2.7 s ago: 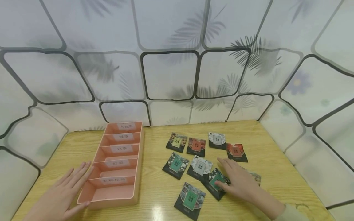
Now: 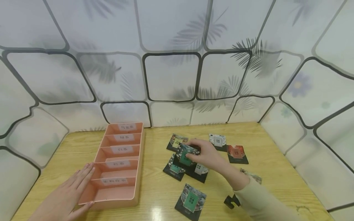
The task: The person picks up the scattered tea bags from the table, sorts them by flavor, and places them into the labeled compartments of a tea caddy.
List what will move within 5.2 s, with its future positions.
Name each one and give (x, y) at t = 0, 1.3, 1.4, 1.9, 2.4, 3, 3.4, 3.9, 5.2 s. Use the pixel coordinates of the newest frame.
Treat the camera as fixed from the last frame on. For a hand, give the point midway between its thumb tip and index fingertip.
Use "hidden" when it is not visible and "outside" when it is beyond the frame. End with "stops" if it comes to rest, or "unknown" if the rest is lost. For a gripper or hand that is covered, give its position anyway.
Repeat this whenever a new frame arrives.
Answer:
teal and black tea bag: (186, 156) (119, 177) (119, 178) (121, 182) stops
right hand: (185, 151) (119, 173) (119, 175) (122, 179) (121, 179) (125, 170) (136, 161) (151, 151) (178, 153)

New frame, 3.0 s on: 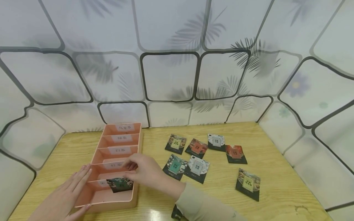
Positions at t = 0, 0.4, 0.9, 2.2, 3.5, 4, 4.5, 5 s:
right hand: (123, 172) (133, 162) (149, 152) (177, 154) (177, 161) (177, 163) (176, 160) (174, 154)

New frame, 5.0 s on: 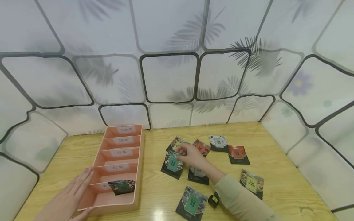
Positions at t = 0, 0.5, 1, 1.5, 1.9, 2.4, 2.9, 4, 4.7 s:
teal and black tea bag: (173, 165) (167, 160) (158, 160) (145, 161) (131, 170) (119, 181) (119, 186) (120, 190) (121, 191)
right hand: (176, 155) (170, 151) (162, 151) (150, 150) (135, 158) (122, 172) (120, 178) (122, 183) (121, 178)

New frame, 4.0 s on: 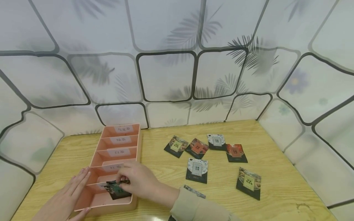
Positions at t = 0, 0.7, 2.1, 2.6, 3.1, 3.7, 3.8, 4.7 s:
right hand: (119, 183) (118, 178) (157, 147) (179, 136) (195, 135) (203, 140) (204, 141) (199, 146)

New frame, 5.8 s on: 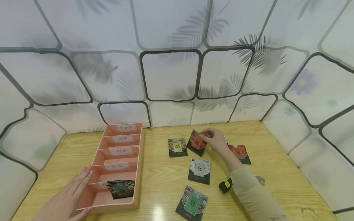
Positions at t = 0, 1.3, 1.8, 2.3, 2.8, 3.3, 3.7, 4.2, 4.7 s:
red and black tea bag: (197, 142) (145, 149) (124, 159) (124, 166) stops
right hand: (200, 135) (149, 139) (127, 151) (127, 161) (127, 160) (145, 139) (171, 125) (206, 116) (233, 122)

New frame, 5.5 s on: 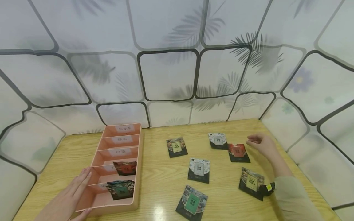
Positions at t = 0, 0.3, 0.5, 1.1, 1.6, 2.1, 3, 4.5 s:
red and black tea bag: (238, 153) (238, 153) (239, 153) (238, 153) (239, 153) (241, 150) (216, 133) (126, 154)
right hand: (246, 140) (244, 144) (243, 145) (241, 148) (243, 148) (248, 143) (224, 126) (137, 147)

